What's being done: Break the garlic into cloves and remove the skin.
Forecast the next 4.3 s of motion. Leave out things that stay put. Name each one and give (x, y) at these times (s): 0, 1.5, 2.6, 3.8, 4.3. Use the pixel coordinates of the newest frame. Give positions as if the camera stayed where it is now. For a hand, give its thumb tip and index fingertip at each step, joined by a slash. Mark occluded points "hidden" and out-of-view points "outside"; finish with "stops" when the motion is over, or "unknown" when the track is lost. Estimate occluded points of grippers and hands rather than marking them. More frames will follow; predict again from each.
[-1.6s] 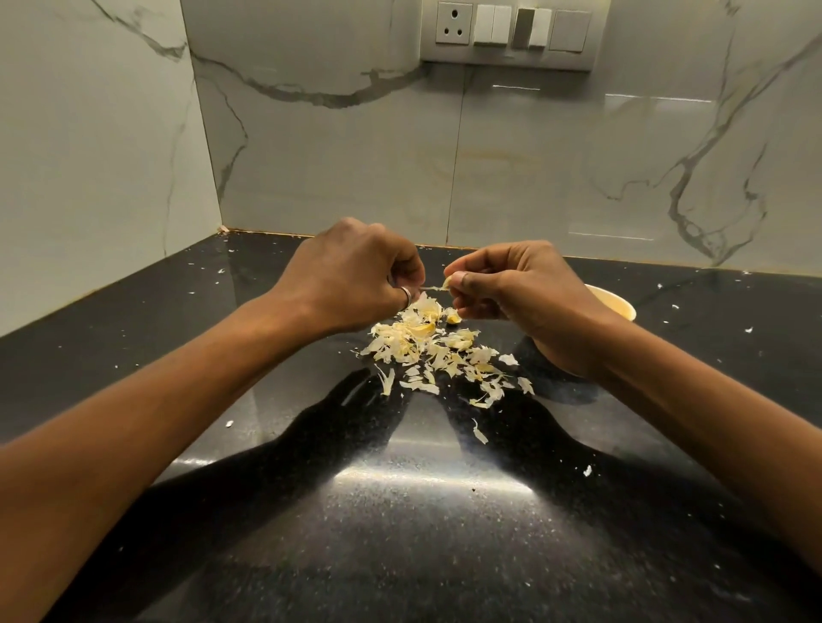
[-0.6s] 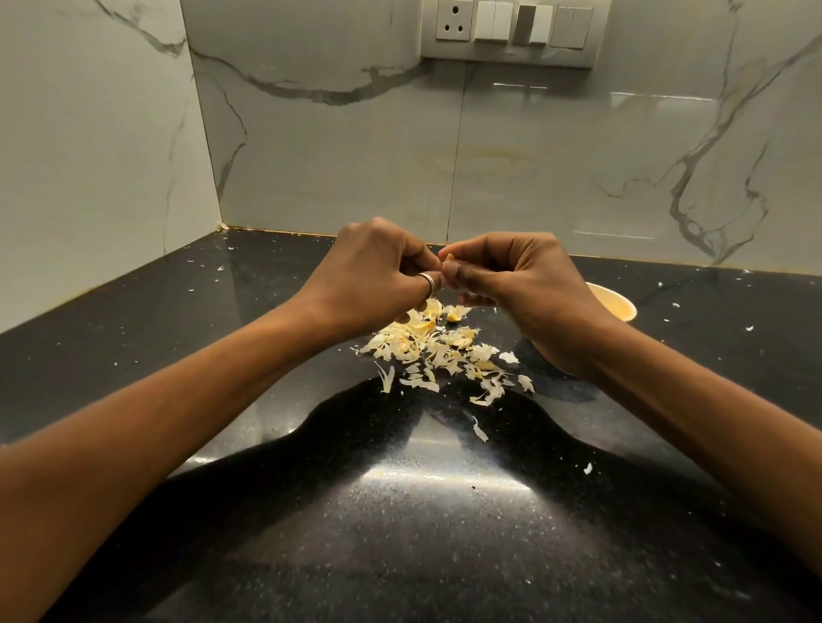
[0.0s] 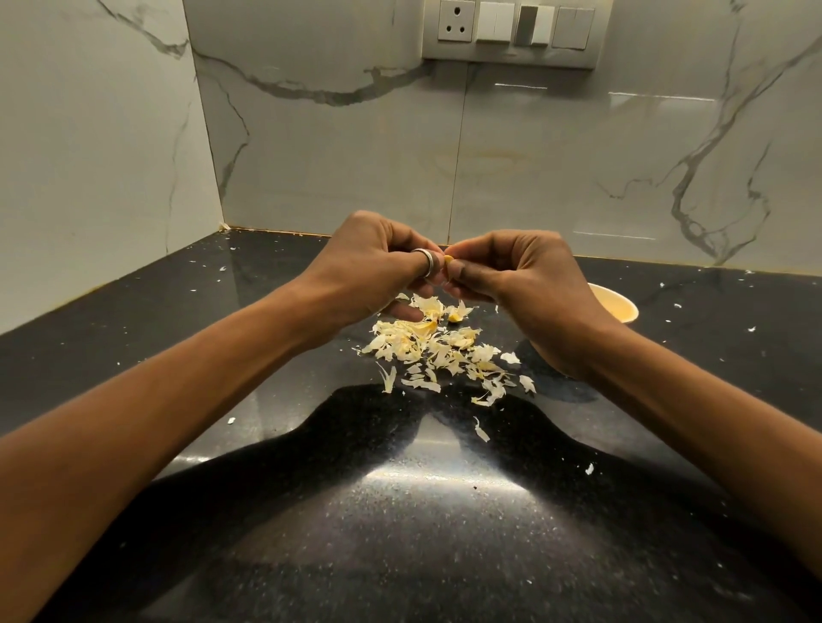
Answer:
garlic clove: (447, 258) (437, 266) (459, 252) (444, 280) (437, 268)
left hand: (434, 260)/(440, 263) (427, 262)/(438, 277) (414, 267)/(419, 282) (436, 271)/(436, 277) (426, 265)/(426, 278)
right hand: (459, 274)/(448, 260) (453, 282)/(443, 263) (467, 258)/(465, 245) (450, 282)/(441, 270) (442, 282)/(438, 263)

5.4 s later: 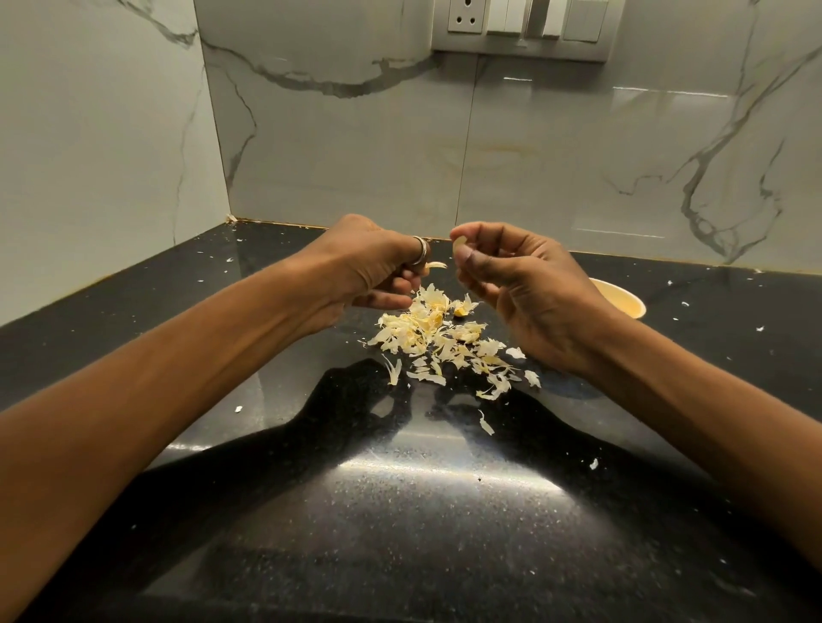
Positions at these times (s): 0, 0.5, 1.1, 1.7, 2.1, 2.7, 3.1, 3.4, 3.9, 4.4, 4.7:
garlic clove: (460, 243) (463, 247) (453, 255) (445, 256) (447, 257) (448, 260) (458, 259) (462, 257) (455, 261) stops
left hand: (423, 256)/(425, 270) (418, 254)/(435, 256) (442, 249)/(444, 256) (441, 254)/(443, 261) (441, 251)/(440, 262) (447, 253)/(446, 272) (437, 246)/(435, 265) (426, 240)/(426, 259) (439, 260)/(440, 261) (442, 260)/(444, 268) (443, 258)/(448, 271)
right hand: (460, 260)/(454, 241) (463, 262)/(458, 242) (463, 263)/(449, 248) (456, 271)/(444, 250) (457, 273)/(445, 252) (459, 271)/(447, 263) (474, 264)/(462, 256) (478, 262)/(466, 253) (473, 263)/(460, 255) (465, 266)/(454, 254) (464, 271)/(445, 260)

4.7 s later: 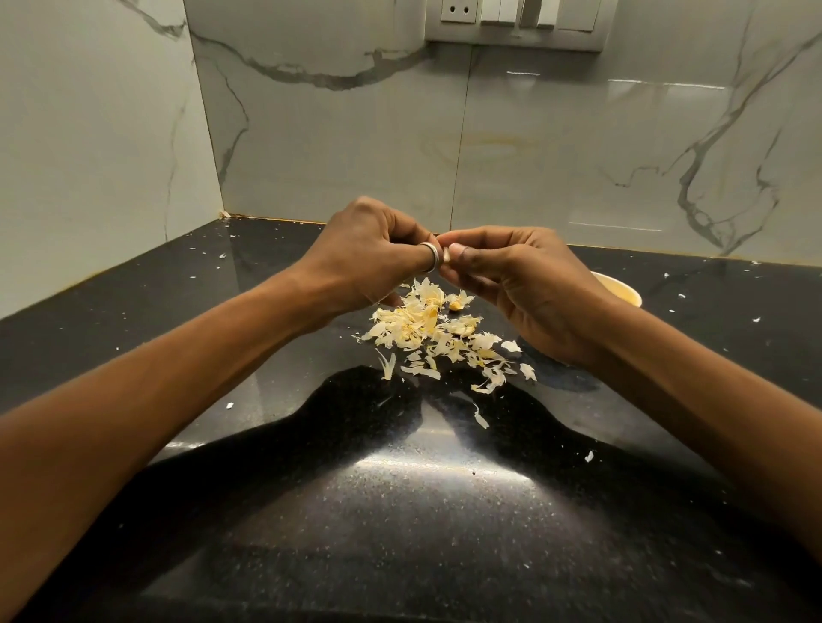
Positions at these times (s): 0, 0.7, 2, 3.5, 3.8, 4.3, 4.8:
garlic clove: (444, 256) (444, 255) (446, 245) (447, 256) (448, 257) (482, 245) hidden
left hand: (436, 251)/(442, 264) (435, 254)/(438, 254) (436, 247)/(442, 259) (425, 252)/(424, 274) (409, 260)/(428, 266) (447, 258)/(424, 278) (417, 275)/(421, 276)
right hand: (458, 264)/(439, 252) (451, 264)/(454, 225) (456, 255)/(455, 225) (460, 255)/(462, 227) (464, 256)/(463, 230) (484, 243)/(479, 233) (545, 271)/(553, 261)

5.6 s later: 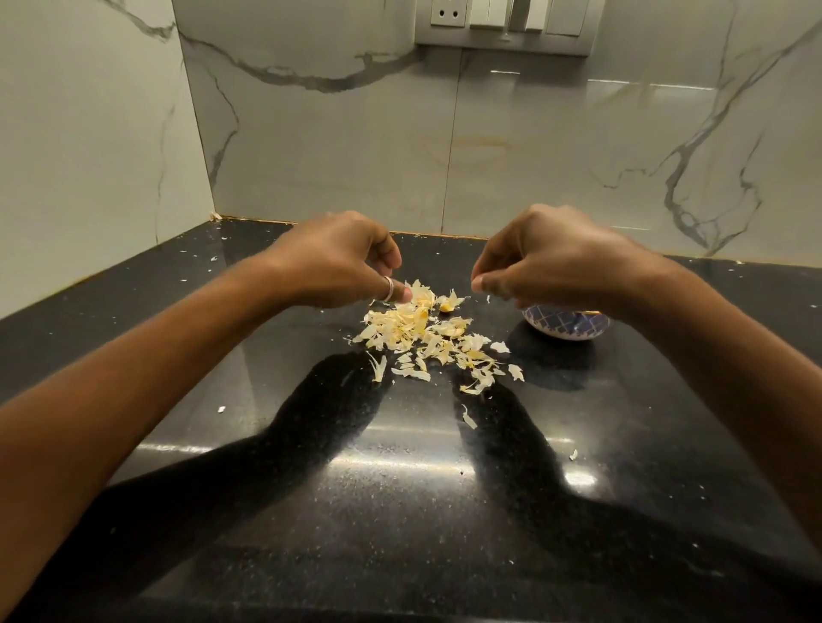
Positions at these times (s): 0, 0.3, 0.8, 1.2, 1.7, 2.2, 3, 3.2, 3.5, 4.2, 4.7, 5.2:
pile of garlic skins: (424, 331) (424, 331) (420, 317) (412, 319) (413, 326) (410, 350) (414, 388) (423, 388) (420, 386) (403, 380) (376, 368) (372, 338)
left hand: (417, 298)/(400, 270) (342, 362)/(366, 308) (402, 324)/(403, 290) (416, 247)/(405, 283) (394, 227)/(387, 265) (413, 253)/(419, 306) (382, 291)/(390, 330) (399, 251)/(420, 284) (345, 316)/(366, 312) (330, 252)/(342, 275) (303, 240)/(333, 281) (253, 256)/(322, 282)
right hand: (473, 282)/(472, 286) (485, 388)/(498, 356) (437, 323)/(442, 309) (418, 275)/(431, 294) (411, 247)/(413, 272) (410, 297)/(396, 319) (443, 313)/(454, 352) (448, 282)/(428, 300) (473, 310)/(462, 329) (366, 444)/(392, 315) (336, 379)/(346, 369) (349, 350)/(390, 366)

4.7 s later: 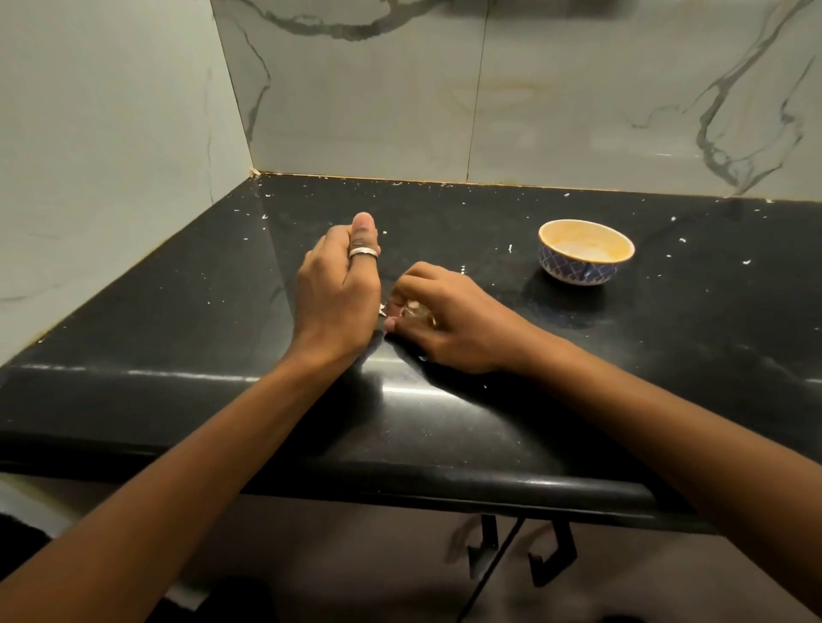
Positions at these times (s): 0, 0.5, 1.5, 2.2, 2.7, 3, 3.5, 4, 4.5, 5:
pile of garlic skins: (415, 312) (412, 289) (404, 234) (351, 268) (319, 249) (318, 260) (294, 254) (269, 249) (285, 258) (284, 264)
left hand: (357, 212)/(379, 242) (318, 226)/(371, 244) (375, 213)/(417, 169) (323, 230)/(357, 209) (290, 207)/(326, 185) (289, 216)/(326, 193) (266, 213)/(300, 183) (241, 205)/(275, 175) (259, 215)/(295, 185) (259, 222)/(295, 193)
right hand: (385, 321)/(392, 313) (393, 298)/(426, 310) (418, 137)/(388, 165) (421, 287)/(456, 271) (333, 309)/(330, 301) (444, 287)/(439, 278) (347, 315)/(404, 276) (352, 272)/(371, 284) (402, 310)/(395, 301) (403, 314)/(409, 291)

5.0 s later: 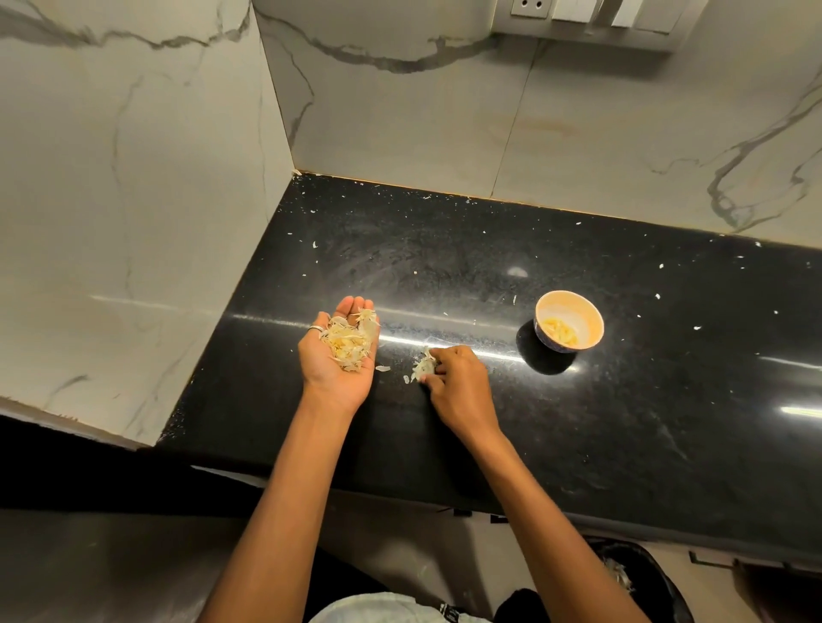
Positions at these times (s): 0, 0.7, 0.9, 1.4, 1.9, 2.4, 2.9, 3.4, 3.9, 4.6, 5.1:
pile of garlic skins: (348, 340) (367, 350) (378, 356) (382, 357) (360, 347) (342, 343) (345, 346) (347, 348) (350, 349) (342, 351) (354, 354)
left hand: (331, 313)/(358, 296) (349, 324)/(375, 309) (362, 329)/(387, 315) (369, 331)/(395, 319) (342, 325)/(368, 309) (324, 319)/(349, 303) (327, 320)/(353, 301) (329, 325)/(355, 308) (333, 325)/(358, 308) (322, 329)/(350, 309) (334, 330)/(361, 311)
right hand: (428, 376)/(433, 350) (448, 369)/(434, 371) (408, 340)/(403, 338) (409, 340)/(379, 326) (435, 376)/(454, 366) (373, 373)/(370, 346) (377, 371)/(374, 367) (428, 399)/(430, 378) (425, 378)/(416, 374) (419, 383)/(397, 372) (426, 383)/(419, 386)

